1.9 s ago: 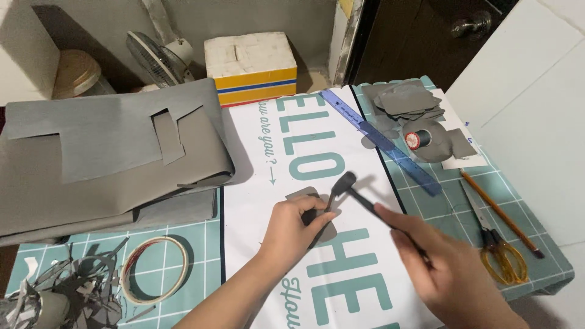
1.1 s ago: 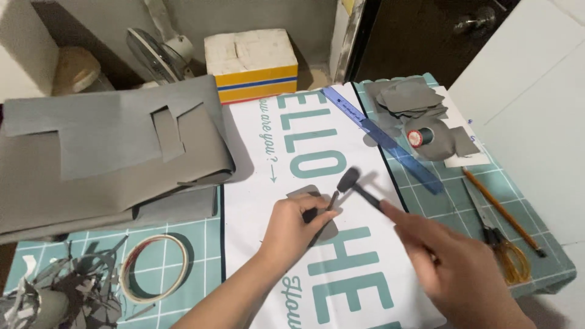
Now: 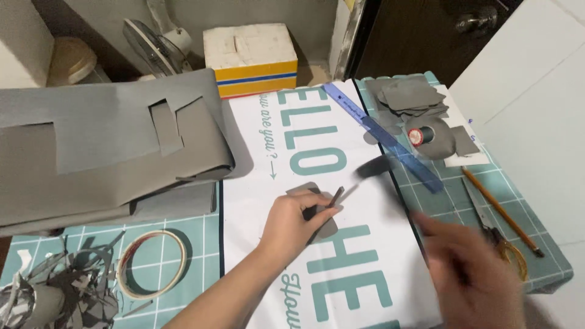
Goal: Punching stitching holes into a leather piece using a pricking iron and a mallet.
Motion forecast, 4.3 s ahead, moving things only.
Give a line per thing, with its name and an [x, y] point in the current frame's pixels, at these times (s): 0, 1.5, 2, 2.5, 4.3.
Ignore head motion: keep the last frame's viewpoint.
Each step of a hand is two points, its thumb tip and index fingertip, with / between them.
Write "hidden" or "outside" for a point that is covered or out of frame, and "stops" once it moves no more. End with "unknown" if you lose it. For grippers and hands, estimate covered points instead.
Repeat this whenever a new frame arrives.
small black mallet: [404, 203] [486, 211] [378, 213] [379, 214] [354, 238]
right hand: [434, 249]/[422, 220] [475, 260]/[458, 241] [411, 249]/[399, 224] [451, 276]/[446, 267] [396, 266]/[384, 254]

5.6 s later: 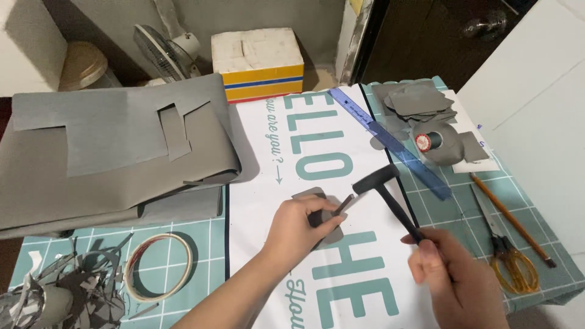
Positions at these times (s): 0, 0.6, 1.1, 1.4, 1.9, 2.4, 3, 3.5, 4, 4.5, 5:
small black mallet: [399, 212] [396, 213] [383, 217] [383, 217] [367, 231] [393, 213] [395, 210] [398, 210] [395, 213] [393, 210] [389, 204]
right hand: [427, 245]/[412, 241] [418, 252]/[414, 220] [418, 258]/[406, 230] [415, 254]/[403, 226] [417, 260]/[399, 227] [417, 250]/[407, 224] [425, 245]/[416, 223] [434, 251]/[427, 223] [422, 251]/[413, 225] [431, 251]/[414, 223] [392, 226]/[405, 206]

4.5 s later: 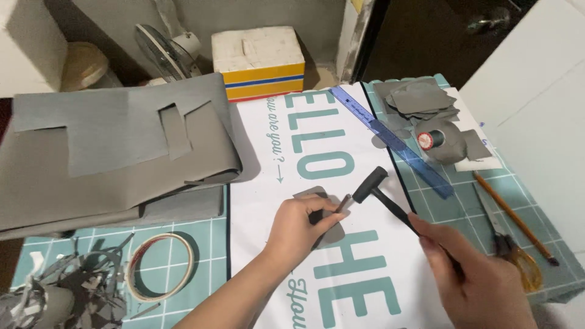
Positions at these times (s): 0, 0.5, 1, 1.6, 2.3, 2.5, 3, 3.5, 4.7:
small black mallet: [397, 212] [393, 206] [382, 195] [382, 195] [382, 195] [382, 195] [382, 195] [382, 195] [387, 213]
metal pricking iron: [342, 205] [347, 208] [361, 203] [370, 212] [364, 214] [361, 212] [359, 212] [348, 216] [344, 206]
small gray leather piece: [318, 214] [320, 218] [327, 219] [328, 220] [327, 219] [326, 220] [327, 219] [317, 203] [315, 198]
left hand: [347, 219]/[345, 216] [344, 225]/[344, 211] [330, 232]/[326, 210] [330, 234]/[326, 210] [328, 234]/[325, 211] [329, 233]/[325, 212] [330, 234]/[326, 212] [352, 236]/[351, 213] [350, 222]/[345, 213]
right hand: [435, 253]/[418, 225] [396, 228]/[409, 208] [349, 205]/[351, 214] [359, 210]/[362, 218] [353, 213]/[357, 223] [352, 213]/[354, 224] [352, 217]/[353, 225] [340, 225]/[352, 228] [417, 250]/[401, 216]

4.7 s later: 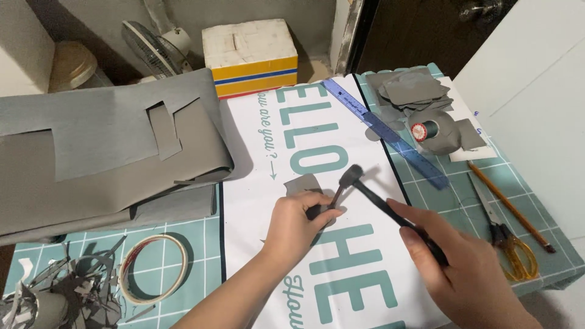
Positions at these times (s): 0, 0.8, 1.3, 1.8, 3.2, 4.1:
small black mallet: [378, 203] [392, 193] [377, 207] [389, 200] [380, 206] [381, 204]
right hand: [409, 238]/[393, 206] [422, 231]/[410, 202] [429, 252]/[411, 207] [422, 241]/[410, 207] [411, 242]/[397, 214] [420, 243]/[406, 210]

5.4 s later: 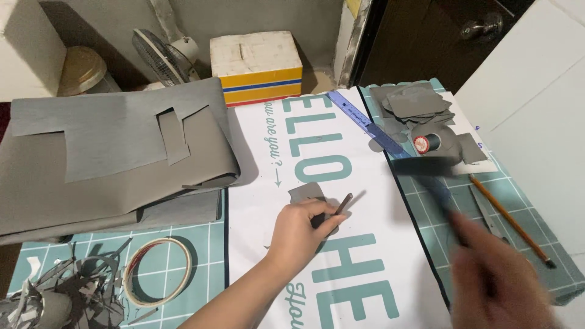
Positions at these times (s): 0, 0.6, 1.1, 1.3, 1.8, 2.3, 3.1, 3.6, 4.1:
small black mallet: [443, 201] [456, 197] [388, 213] [380, 215] [385, 224] [387, 212] [417, 208] [399, 211] [390, 212]
right hand: [448, 247]/[441, 218] [469, 243]/[461, 212] [421, 254]/[406, 219] [418, 255]/[404, 219] [425, 259]/[406, 229] [423, 258]/[412, 221] [450, 256]/[443, 223] [442, 257]/[428, 221] [427, 256]/[415, 224]

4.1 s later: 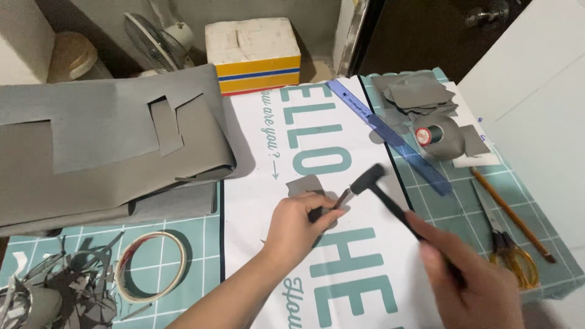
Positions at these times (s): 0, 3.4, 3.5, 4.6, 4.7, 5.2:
small black mallet: [394, 208] [530, 228] [388, 211] [371, 182] stops
metal pricking iron: [341, 199] [342, 203] [341, 203] [350, 202] [356, 200] [371, 204]
small gray leather piece: [308, 189] [309, 193] [308, 192] [316, 208] stops
left hand: [346, 215]/[341, 211] [344, 215]/[342, 215] [345, 215]/[340, 215] [329, 216]/[328, 201] [329, 217]/[328, 203] [326, 212]/[326, 207]
right hand: [431, 255]/[419, 222] [471, 222]/[477, 275] [431, 260]/[412, 218] [345, 203]/[349, 201] [352, 200]/[356, 200] [376, 200]/[374, 200]

